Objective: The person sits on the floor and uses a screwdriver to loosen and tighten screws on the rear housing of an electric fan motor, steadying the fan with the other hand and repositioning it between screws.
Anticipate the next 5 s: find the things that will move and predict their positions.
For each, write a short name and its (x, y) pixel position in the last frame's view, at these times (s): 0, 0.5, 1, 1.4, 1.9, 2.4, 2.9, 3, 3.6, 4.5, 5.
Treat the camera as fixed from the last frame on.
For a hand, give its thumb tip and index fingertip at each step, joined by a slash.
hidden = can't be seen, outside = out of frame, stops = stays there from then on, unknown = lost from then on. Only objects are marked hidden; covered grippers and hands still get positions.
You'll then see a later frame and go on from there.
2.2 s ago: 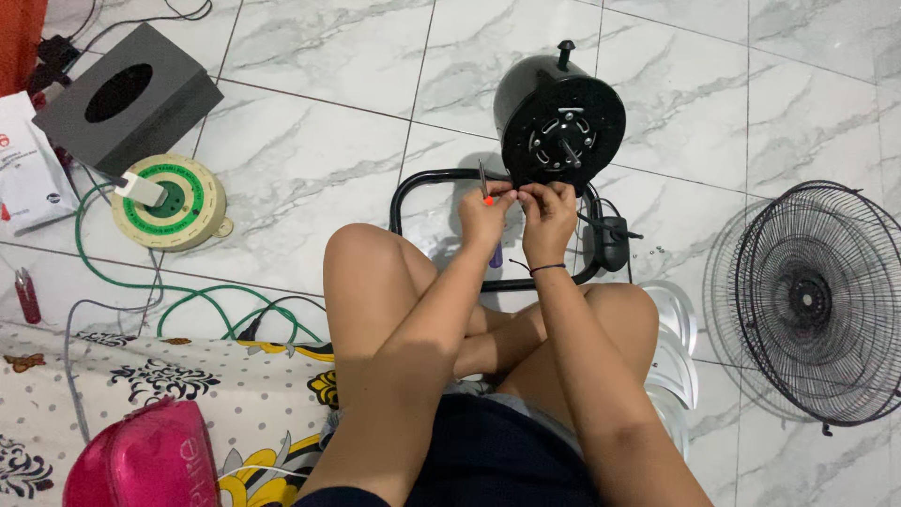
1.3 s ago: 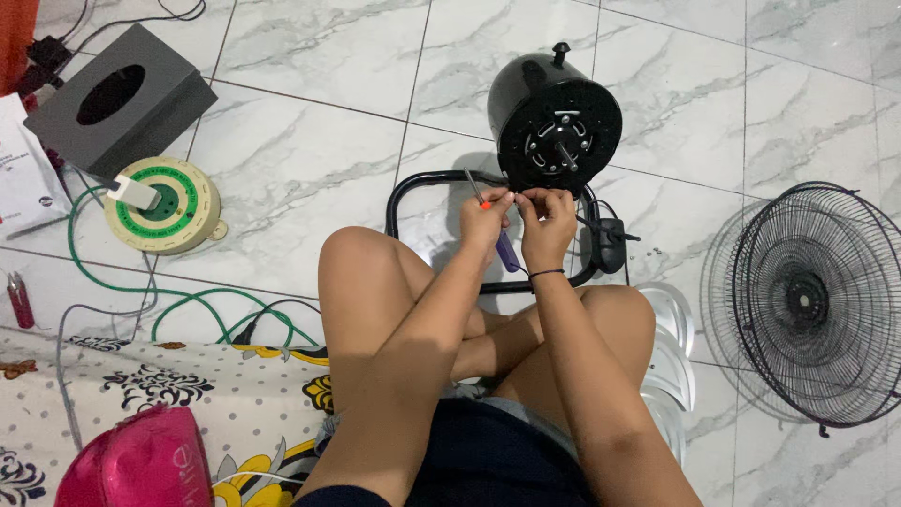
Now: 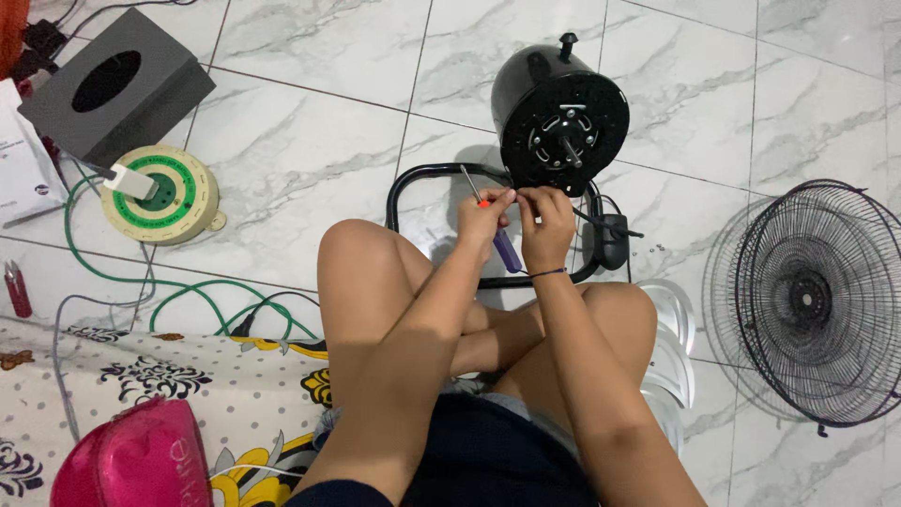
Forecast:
purple-handled screwdriver: (491, 220) (489, 219) (474, 195) (495, 206) (493, 200) (491, 195) (489, 194) (484, 194) (491, 212) (480, 200) (484, 208)
black fan motor on stand: (560, 120) (560, 120) (561, 131) (558, 147) (557, 142) (557, 143) (556, 140) (555, 143) (553, 154) (550, 156) (549, 141)
left hand: (513, 190)/(511, 194) (512, 193)/(508, 193) (474, 146)/(465, 142) (484, 139)/(511, 146) (489, 134)/(490, 122) (493, 126)/(490, 112) (495, 121)/(490, 107) (486, 126)/(491, 114) (483, 140)/(488, 130) (487, 157)/(483, 138) (487, 161)/(482, 140)
right hand: (519, 198)/(523, 194) (546, 205)/(553, 204) (607, 174)/(601, 172) (589, 198)/(587, 196) (621, 176)/(590, 169) (604, 175)/(585, 173) (598, 171)/(578, 168) (608, 179)/(579, 173) (606, 198)/(586, 196) (596, 196)/(579, 206) (602, 187)/(570, 178)

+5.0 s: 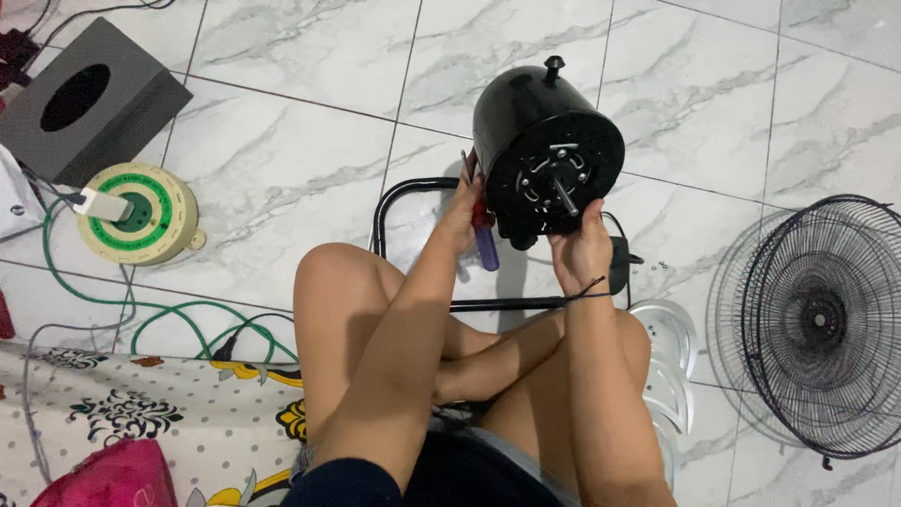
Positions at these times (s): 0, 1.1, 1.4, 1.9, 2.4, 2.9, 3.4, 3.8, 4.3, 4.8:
purple-handled screwdriver: (479, 218) (480, 218) (479, 220) (477, 229) (486, 238) (474, 227) (470, 219) (469, 227) (469, 246) (475, 239)
left hand: (481, 171)/(478, 145) (466, 158)/(499, 159) (463, 160)/(498, 160) (459, 162)/(495, 163) (454, 158)/(489, 162) (457, 163)/(490, 161) (463, 172)/(467, 148) (475, 207)/(465, 158) (474, 202)/(479, 203) (488, 207)/(487, 197)
right hand: (602, 202)/(569, 190) (582, 207)/(572, 214) (574, 207)/(573, 215) (556, 209)/(548, 216) (576, 211)/(569, 211) (570, 219)/(559, 217) (563, 221)/(563, 217) (578, 217)/(561, 220) (577, 218)/(564, 213) (578, 205)/(562, 201)

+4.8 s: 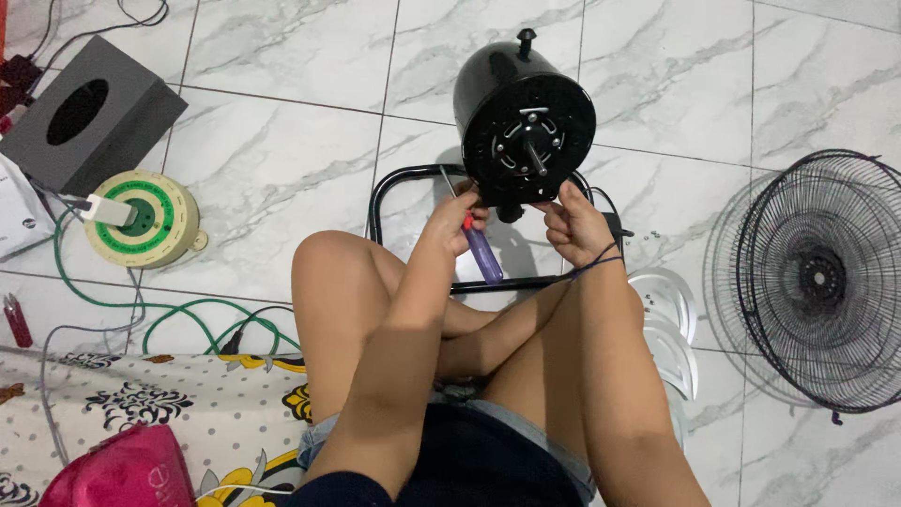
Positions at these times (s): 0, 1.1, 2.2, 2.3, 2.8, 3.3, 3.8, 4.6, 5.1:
purple-handled screwdriver: (469, 225) (474, 226) (469, 225) (467, 224) (455, 229) (445, 242) (441, 244) (446, 250) (462, 236)
black fan motor on stand: (524, 125) (528, 122) (529, 121) (528, 121) (515, 126) (505, 140) (495, 142) (501, 148) (520, 133)
left hand: (479, 193)/(478, 183) (488, 190)/(492, 187) (489, 187)/(478, 176) (485, 186)/(479, 177) (472, 191)/(469, 183) (462, 205)/(458, 200) (454, 208)/(442, 209) (459, 212)/(450, 212) (475, 197)/(460, 203)
right hand: (566, 181)/(551, 179) (514, 197)/(508, 208) (516, 191)/(511, 205) (546, 196)/(538, 201) (579, 161)/(537, 171) (562, 175)/(516, 167) (554, 142)/(531, 151) (528, 139)/(506, 142) (553, 199)/(550, 190)

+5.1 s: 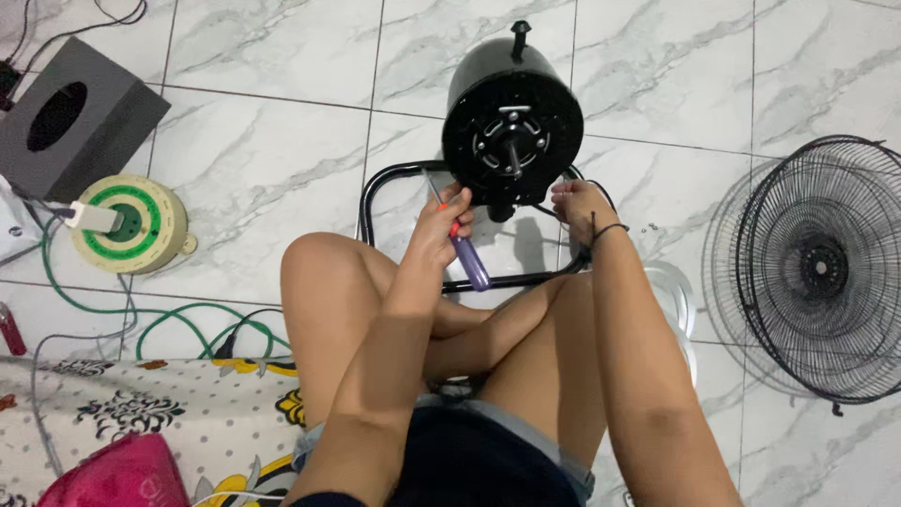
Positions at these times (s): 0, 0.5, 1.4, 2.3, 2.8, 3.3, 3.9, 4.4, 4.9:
purple-handled screwdriver: (456, 231) (473, 216) (490, 223) (491, 223) (490, 221) (490, 219) stops
black fan motor on stand: (512, 124) (536, 109) (556, 110) (554, 111) (554, 110) (552, 108) stops
left hand: (468, 191)/(453, 197) (487, 176)/(488, 168) (505, 184)/(507, 169) (502, 182)/(507, 167) (502, 181)/(506, 166) stops
right hand: (549, 191)/(545, 182) (530, 224)/(527, 219) (509, 196)/(516, 192) (498, 213)/(499, 206) (493, 212)/(495, 206) (507, 190)/(510, 183) (509, 185)/(515, 183) (507, 184)/(512, 183) (489, 240)/(499, 216)

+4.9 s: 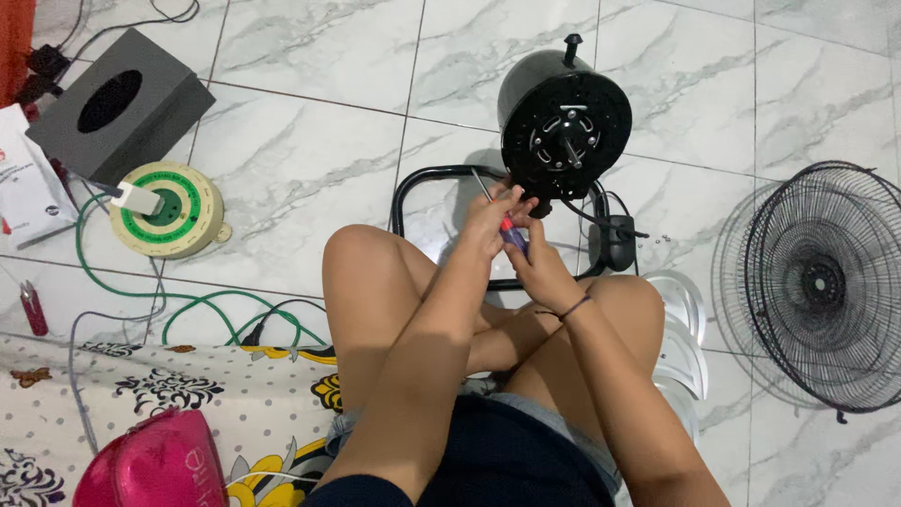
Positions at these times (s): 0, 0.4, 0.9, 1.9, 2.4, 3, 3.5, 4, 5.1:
purple-handled screwdriver: (505, 224) (575, 256) (549, 243) (547, 233) (535, 241) (527, 243) (529, 244) (540, 240) (552, 236)
right hand: (508, 248)/(517, 227) (590, 271)/(577, 274) (564, 258)/(552, 259) (563, 238)/(559, 227) (547, 242)/(526, 249) (545, 242)/(520, 248) (540, 244)/(521, 248) (544, 242)/(531, 244) (553, 295)/(563, 237)

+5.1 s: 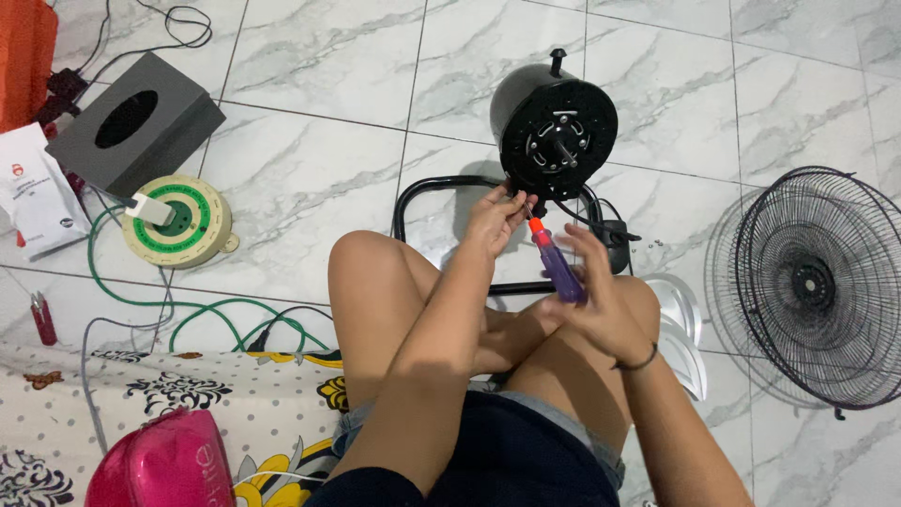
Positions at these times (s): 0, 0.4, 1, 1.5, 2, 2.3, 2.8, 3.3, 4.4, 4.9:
purple-handled screwdriver: (545, 242) (538, 242) (536, 231) (530, 231) (538, 229) (531, 229) (527, 234) (541, 228) stops
left hand: (522, 195)/(519, 181) (511, 184)/(519, 184) (498, 180)/(514, 183) (493, 178)/(513, 181) (494, 178)/(514, 181) (493, 177)/(513, 181) (494, 177)/(514, 180) (496, 177)/(515, 180) (498, 176)/(516, 181) (508, 182)/(521, 182)
right hand: (547, 298)/(555, 243) (549, 285)/(552, 265) (535, 281)/(536, 253) (511, 274)/(515, 265) (530, 263)/(544, 260) (528, 281)/(525, 261) (512, 267)/(524, 255) (530, 265)/(546, 247) (532, 266)/(542, 246) (542, 269)/(544, 252)

